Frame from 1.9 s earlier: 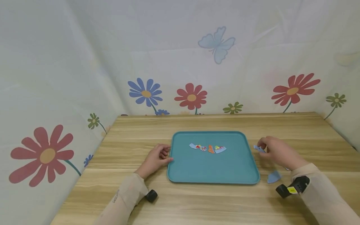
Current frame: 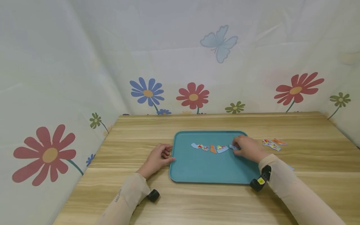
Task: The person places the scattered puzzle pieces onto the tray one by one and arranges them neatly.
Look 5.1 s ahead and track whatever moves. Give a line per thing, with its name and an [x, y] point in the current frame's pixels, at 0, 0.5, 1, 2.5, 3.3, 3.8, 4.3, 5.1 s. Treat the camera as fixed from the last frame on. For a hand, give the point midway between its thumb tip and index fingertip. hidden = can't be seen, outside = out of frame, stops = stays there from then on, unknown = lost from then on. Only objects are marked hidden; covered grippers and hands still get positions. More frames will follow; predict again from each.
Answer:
right hand: [229, 148] [229, 148] [232, 145] [258, 157] [264, 171] [267, 175] stops

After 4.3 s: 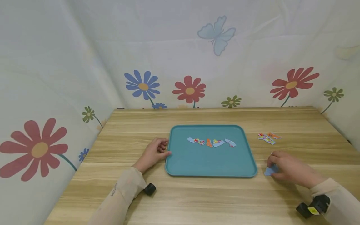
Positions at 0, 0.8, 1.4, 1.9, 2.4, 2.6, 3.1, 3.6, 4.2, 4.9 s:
wide light blue puzzle piece: [271, 170] [273, 169] [274, 164] [262, 150] [242, 142] [233, 141] [216, 145] [203, 152] [198, 157] [203, 159]
right hand: [264, 170] [264, 169] [264, 164] [253, 151] [233, 144] [226, 143] [209, 145] [198, 152] [195, 157] [200, 154]

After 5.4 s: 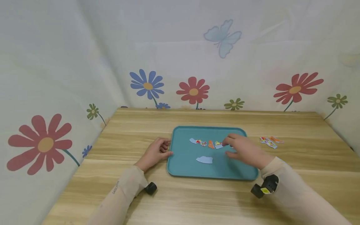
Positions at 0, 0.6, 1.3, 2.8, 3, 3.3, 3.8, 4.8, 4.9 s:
narrow light blue puzzle piece: [283, 162] [283, 162] [283, 162] [277, 158] [277, 158] [278, 157] [273, 151] [241, 149] [237, 149]
right hand: [219, 149] [245, 146] [264, 153] [268, 158] [269, 159] [271, 158] [264, 152] [233, 149] [230, 149]

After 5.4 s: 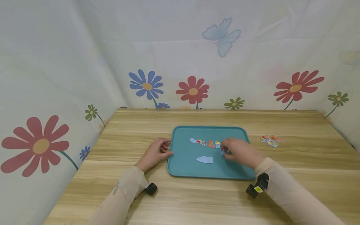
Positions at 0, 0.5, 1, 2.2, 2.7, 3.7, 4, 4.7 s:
narrow light blue puzzle piece: [224, 153] [217, 155] [215, 156] [219, 158] stops
right hand: [219, 152] [212, 154] [210, 154] [226, 142] [241, 135] [258, 136] [260, 138] [263, 139]

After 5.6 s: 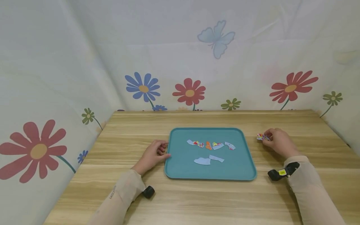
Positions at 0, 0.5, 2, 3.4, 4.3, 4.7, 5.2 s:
bunch of colorful patterned puzzle pieces: [263, 137] [255, 134] [230, 149] [227, 154] stops
right hand: [258, 138] [250, 135] [226, 147] [226, 148] [248, 137] [256, 137] [261, 139]

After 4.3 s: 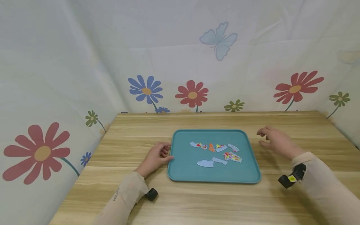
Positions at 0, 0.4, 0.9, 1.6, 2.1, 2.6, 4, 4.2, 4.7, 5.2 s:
orange puzzle piece: [277, 141] [277, 141] [276, 140] [276, 140] [276, 139] [276, 140] [262, 139] [257, 144] [244, 154] [237, 162]
right hand: [252, 138] [261, 138] [266, 141] [270, 141] [270, 141] [271, 141] [254, 142] [249, 145] [238, 155] [231, 162]

